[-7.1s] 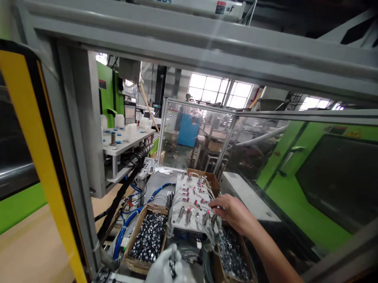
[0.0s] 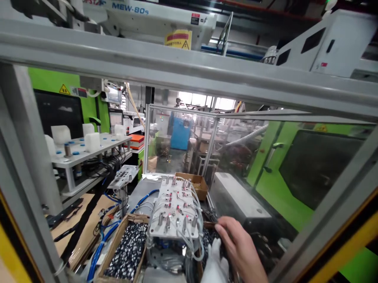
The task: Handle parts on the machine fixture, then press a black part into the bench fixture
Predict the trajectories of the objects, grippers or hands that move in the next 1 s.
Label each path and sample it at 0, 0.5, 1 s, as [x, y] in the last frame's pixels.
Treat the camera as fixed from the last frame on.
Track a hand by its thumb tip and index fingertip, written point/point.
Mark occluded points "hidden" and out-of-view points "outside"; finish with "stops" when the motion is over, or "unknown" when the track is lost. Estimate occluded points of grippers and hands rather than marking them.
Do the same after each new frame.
right hand: [217, 227]/[216, 229] [174, 176]/[176, 178] [184, 185]/[183, 186]

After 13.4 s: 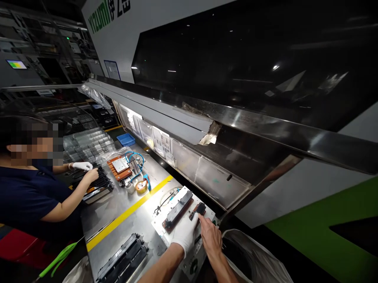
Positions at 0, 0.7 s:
left hand: [197, 224]/[200, 210] [185, 241]/[188, 229]
right hand: [206, 221]/[199, 215] [195, 242]/[188, 233]

